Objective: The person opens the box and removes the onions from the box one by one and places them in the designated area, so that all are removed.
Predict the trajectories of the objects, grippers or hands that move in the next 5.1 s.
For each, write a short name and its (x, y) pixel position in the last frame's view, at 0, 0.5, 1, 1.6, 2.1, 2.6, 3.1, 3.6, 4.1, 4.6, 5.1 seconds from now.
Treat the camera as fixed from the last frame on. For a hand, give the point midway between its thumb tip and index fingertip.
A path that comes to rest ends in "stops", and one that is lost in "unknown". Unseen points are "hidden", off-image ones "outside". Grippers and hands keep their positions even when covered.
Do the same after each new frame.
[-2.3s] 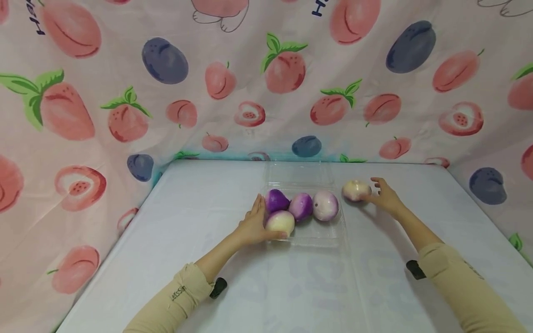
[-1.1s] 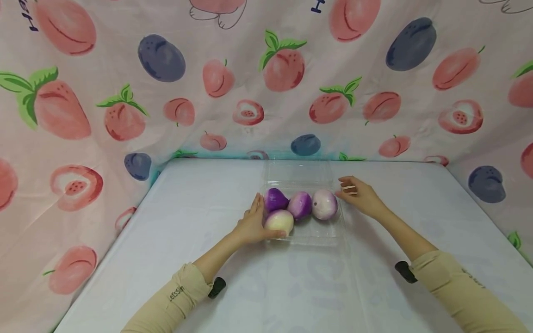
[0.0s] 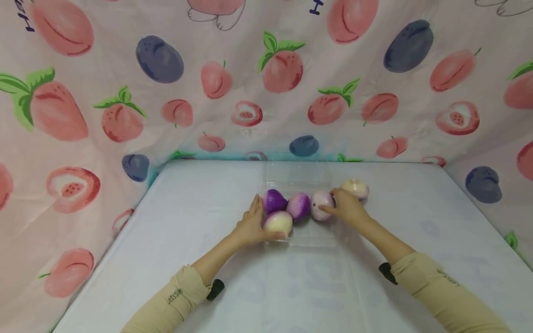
pale lilac onion: (322, 205) (322, 206) (323, 203) (326, 196) (327, 189) (330, 183) (337, 183) (343, 184) (353, 187) (369, 188) (380, 190)
right hand: (327, 202) (327, 204) (329, 199) (333, 190) (334, 185) (338, 180) (344, 183) (347, 179) (356, 186) (368, 183) (381, 188)

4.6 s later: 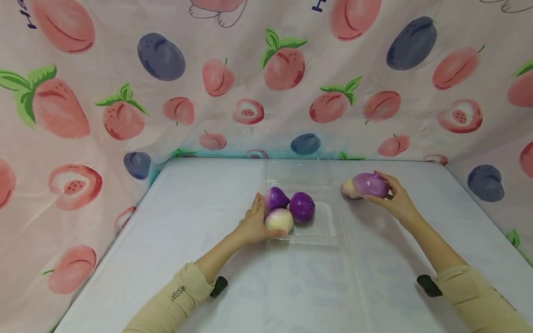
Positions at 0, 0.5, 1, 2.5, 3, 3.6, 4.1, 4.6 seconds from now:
pale lilac onion: (371, 186) (382, 189) (388, 189) stops
right hand: (370, 181) (383, 186) (388, 187) (386, 186) (381, 182) (374, 177) (360, 177) (335, 179)

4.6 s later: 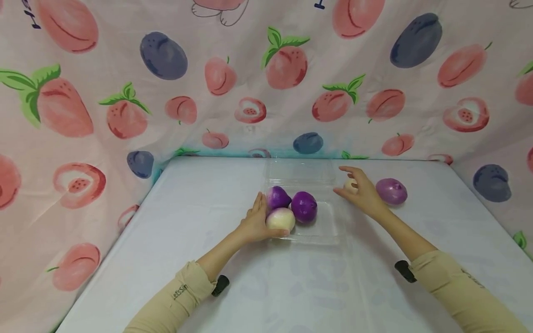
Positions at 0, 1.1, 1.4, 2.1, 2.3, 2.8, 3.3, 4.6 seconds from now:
large dark purple onion: (304, 206) (304, 206) (304, 207) (304, 206) (304, 206) (307, 205) (312, 204) (341, 203)
right hand: (338, 179) (306, 199) (304, 202) (303, 203) (304, 202) (307, 201) (314, 202) (339, 201)

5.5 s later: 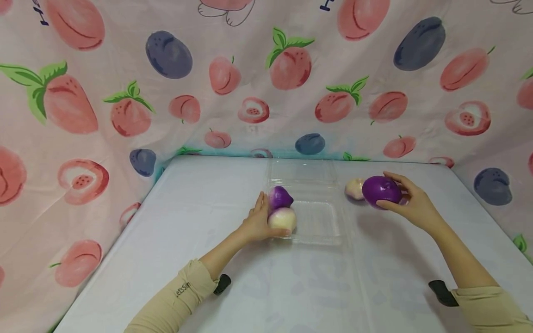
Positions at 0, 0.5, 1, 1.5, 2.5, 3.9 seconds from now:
large dark purple onion: (381, 191) (406, 185) (427, 178) (428, 176) (426, 186) (423, 194)
right hand: (381, 188) (405, 180) (426, 172) (427, 171) (428, 180) (428, 186)

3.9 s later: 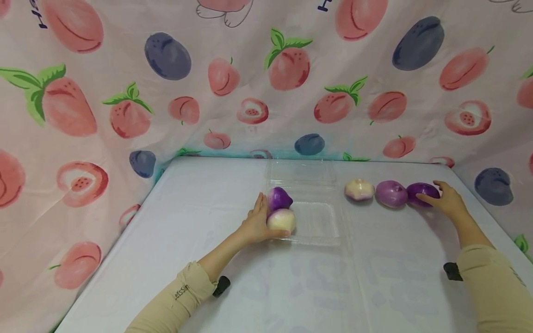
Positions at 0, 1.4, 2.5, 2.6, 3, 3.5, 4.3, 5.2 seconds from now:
right hand: (428, 186) (391, 166) (322, 178) (316, 178) (296, 182) (280, 190) stops

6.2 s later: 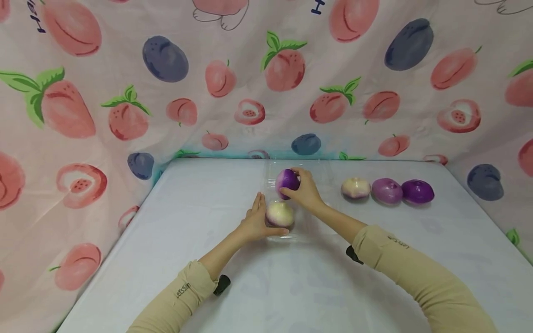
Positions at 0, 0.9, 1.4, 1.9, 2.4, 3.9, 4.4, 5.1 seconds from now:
dark purple onion with pointed tip: (288, 182) (301, 173) (313, 173) (333, 180) (350, 181) (361, 204) (360, 209) (359, 213)
right hand: (288, 180) (296, 170) (310, 169) (331, 175) (348, 176) (359, 200) (357, 207) (356, 210)

